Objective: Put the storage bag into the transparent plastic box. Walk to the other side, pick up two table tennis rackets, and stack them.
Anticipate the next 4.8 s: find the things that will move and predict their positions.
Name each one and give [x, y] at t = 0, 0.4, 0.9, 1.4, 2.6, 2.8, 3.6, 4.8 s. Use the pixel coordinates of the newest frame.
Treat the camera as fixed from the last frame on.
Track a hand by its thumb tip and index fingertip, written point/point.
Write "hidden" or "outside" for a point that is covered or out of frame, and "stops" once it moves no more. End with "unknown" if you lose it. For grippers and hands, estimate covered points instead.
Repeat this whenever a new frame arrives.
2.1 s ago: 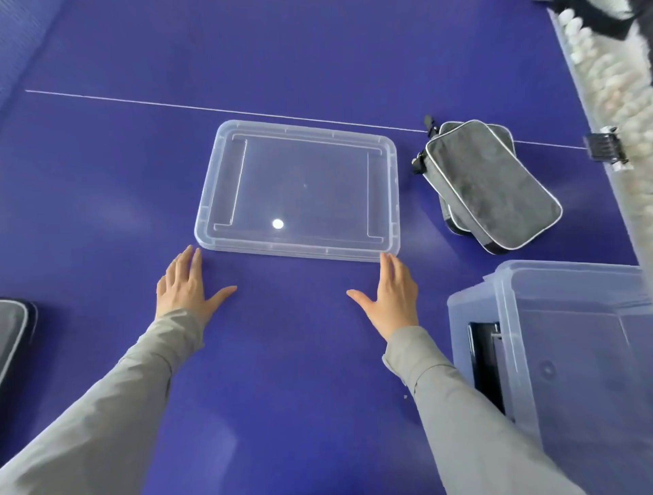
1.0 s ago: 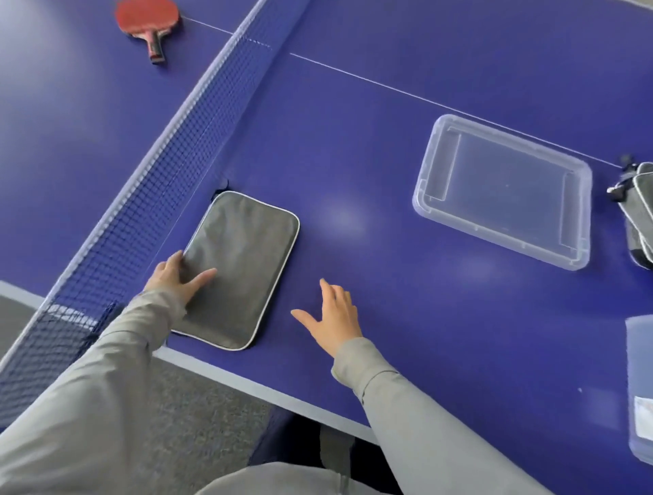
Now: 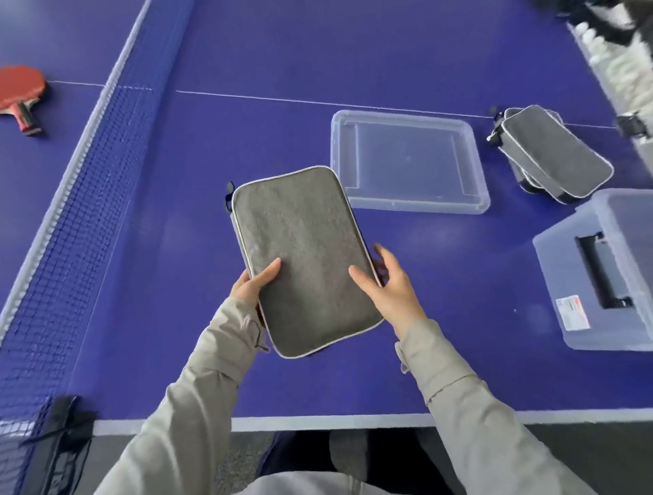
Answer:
gray zippered racket bag with white piping: [304, 260] [419, 249] outside outside [634, 293] outside outside hidden
left hand: [283, 262]/[281, 261] [478, 291]/[450, 277] [645, 250]/[608, 243] outside [622, 304]/[567, 281] [633, 297]/[573, 284] outside/[612, 232] outside
right hand: [350, 265]/[369, 241] [560, 302]/[566, 285] outside outside outside outside outside outside

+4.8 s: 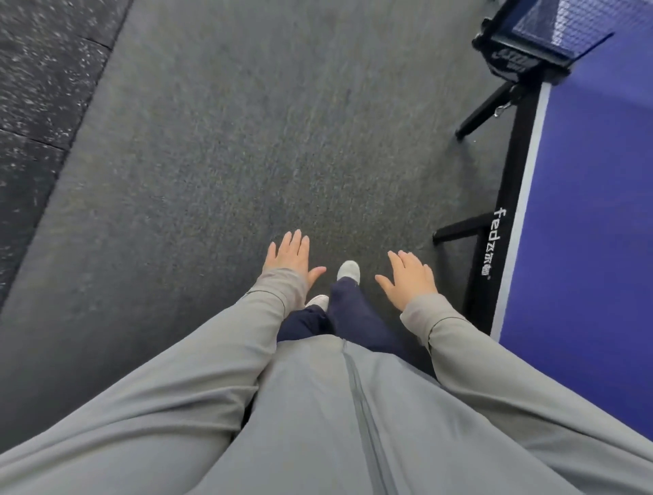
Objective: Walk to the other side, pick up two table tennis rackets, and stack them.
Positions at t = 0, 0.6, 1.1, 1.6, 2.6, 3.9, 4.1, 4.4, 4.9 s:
left hand: [321, 264]/[302, 232] [303, 133]/[285, 124] [269, 25]/[260, 24] outside outside outside outside outside outside
right hand: [379, 273]/[393, 249] [393, 159]/[400, 150] [350, 47]/[362, 51] [372, 2]/[384, 12] outside outside outside outside outside

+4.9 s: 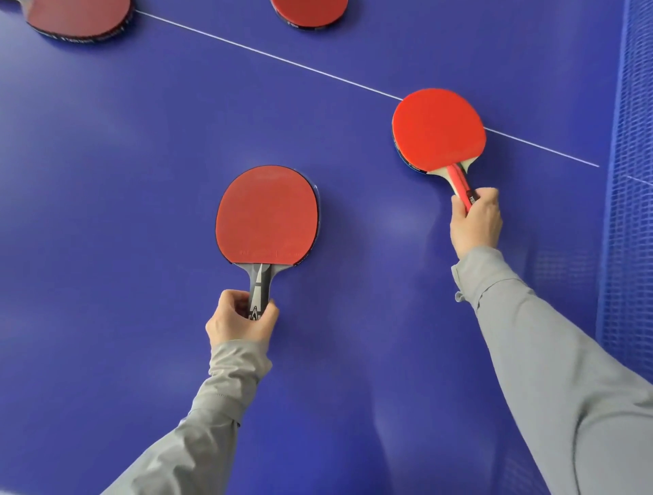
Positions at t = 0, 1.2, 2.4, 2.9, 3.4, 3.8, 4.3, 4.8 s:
red table tennis racket with red and black handle: [441, 138] [333, 393] [295, 376] [286, 377] outside outside outside outside
dark red table tennis racket with gray and black handle: [266, 223] [265, 392] [270, 407] [261, 413] outside outside outside outside
left hand: [271, 301]/[255, 305] outside/[268, 459] [278, 450]/[275, 448] [266, 473]/[256, 462] outside outside outside outside
right hand: [458, 196]/[472, 197] [312, 486]/[323, 482] outside/[281, 486] outside outside outside outside outside

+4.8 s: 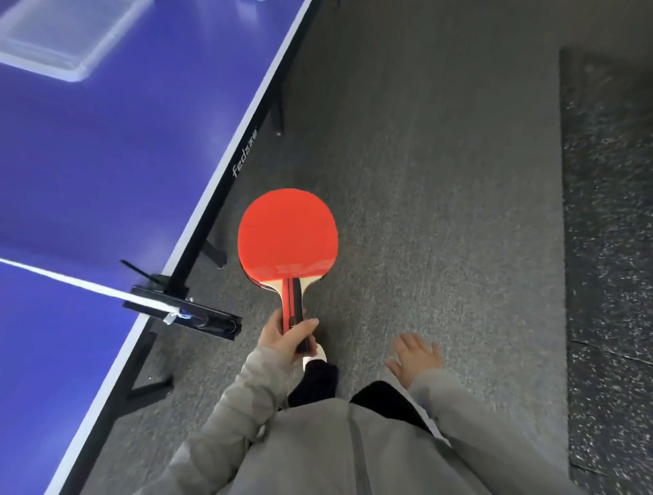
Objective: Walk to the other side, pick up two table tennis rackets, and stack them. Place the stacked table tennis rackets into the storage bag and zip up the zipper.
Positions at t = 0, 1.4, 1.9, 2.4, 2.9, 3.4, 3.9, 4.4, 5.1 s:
red table tennis racket with red and black handle: [288, 245] [127, 180] [55, 199] [53, 214] [55, 217] [50, 209] stops
dark red table tennis racket with gray and black handle: [285, 253] [134, 187] [66, 206] [61, 218] [63, 222] [66, 217] [69, 213] stops
left hand: [314, 323]/[305, 321] [199, 184]/[196, 188] [123, 199]/[120, 205] [113, 213]/[106, 228] [111, 217]/[111, 236] [98, 134]/[77, 186] [215, 42]/[173, 33] outside outside
right hand: [386, 356]/[391, 333] [269, 151]/[254, 140] [185, 141]/[163, 124] [184, 147]/[158, 124] [184, 147]/[158, 124] [188, 112]/[173, 89] [268, 32]/[259, 5] outside outside

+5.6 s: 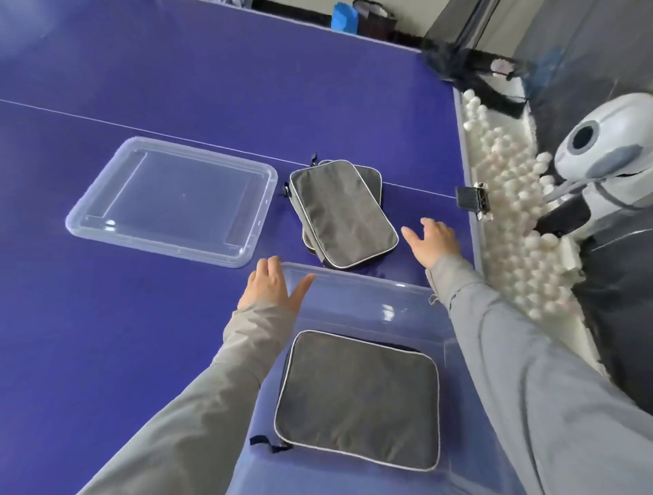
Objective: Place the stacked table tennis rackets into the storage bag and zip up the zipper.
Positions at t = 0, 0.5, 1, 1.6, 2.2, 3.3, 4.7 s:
gray zippered racket bag with white piping: [342, 212] [342, 212] [342, 160] outside outside outside outside
left hand: [309, 272]/[278, 260] [298, 266]/[273, 276] [284, 254]/[282, 263] outside outside outside outside
right hand: [405, 228]/[423, 221] [373, 223]/[396, 225] [390, 162]/[405, 169] [44, 284]/[56, 265] outside outside outside

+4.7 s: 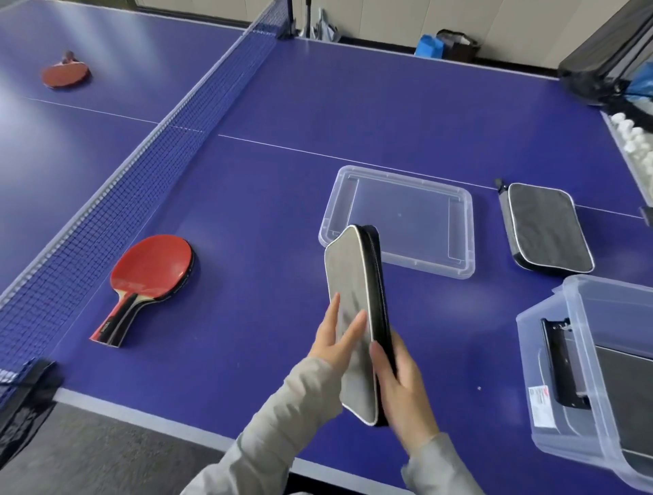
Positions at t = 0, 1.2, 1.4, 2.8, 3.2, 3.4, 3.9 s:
gray zippered racket bag with white piping: [357, 322] [287, 339] stops
red table tennis racket with red and black handle: [148, 275] [148, 275] [148, 275] [202, 275] [324, 323] [336, 332] [339, 330]
dark red table tennis racket with gray and black handle: [154, 284] [154, 284] [154, 284] [207, 280] hidden hidden hidden
left hand: [362, 312]/[339, 288] [217, 335]/[210, 298] [216, 333]/[209, 303] [189, 324]/[175, 331] [310, 378]/[297, 373] [331, 385]/[316, 380] [339, 383]/[323, 379]
right hand: [371, 341]/[364, 319] [359, 387]/[384, 348] [344, 389]/[358, 354] [342, 394]/[364, 359] [358, 403]/[375, 365] [358, 407]/[373, 367] [355, 420]/[375, 369]

